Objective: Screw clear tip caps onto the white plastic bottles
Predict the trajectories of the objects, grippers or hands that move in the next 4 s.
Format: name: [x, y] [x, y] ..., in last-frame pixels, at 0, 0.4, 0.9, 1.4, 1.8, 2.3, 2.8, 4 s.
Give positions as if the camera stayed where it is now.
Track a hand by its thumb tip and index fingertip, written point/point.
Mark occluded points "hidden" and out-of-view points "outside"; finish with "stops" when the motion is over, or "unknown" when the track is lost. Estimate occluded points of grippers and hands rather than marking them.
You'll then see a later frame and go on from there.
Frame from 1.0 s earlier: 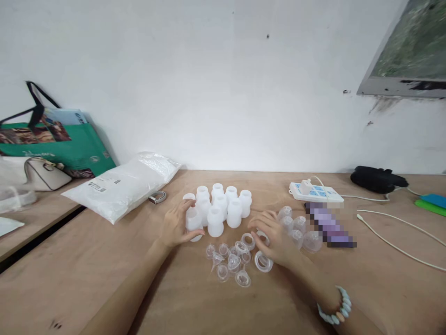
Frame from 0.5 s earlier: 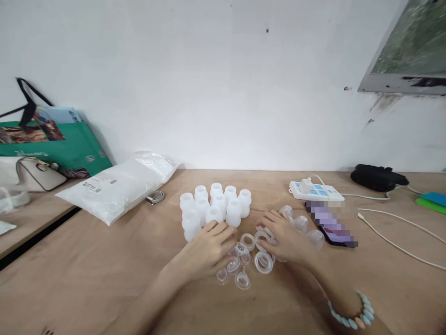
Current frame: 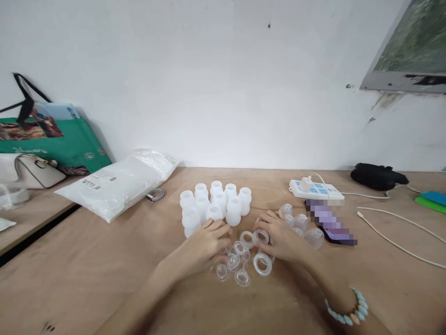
clear silicone nipple tip: [228, 241] [230, 237] [228, 235] [235, 235] [237, 237] [240, 244] [241, 245] [252, 237]
clear screw collar ring: [261, 236] [257, 225] [244, 237] [245, 239] [242, 238] [234, 244] [232, 246] [243, 238]
left hand: [231, 260]/[230, 253] [229, 234]/[229, 238] [239, 236]/[234, 234] [240, 241]/[240, 224] [241, 243]/[241, 229] [247, 260]/[243, 237] [247, 268]/[236, 243] [218, 229]/[206, 213]
right hand: [257, 241]/[256, 236] [256, 228]/[249, 216] [247, 247]/[249, 223] [239, 246]/[237, 233] [242, 239]/[247, 242] [242, 241]/[250, 254] [243, 243]/[249, 260] [241, 249]/[239, 230]

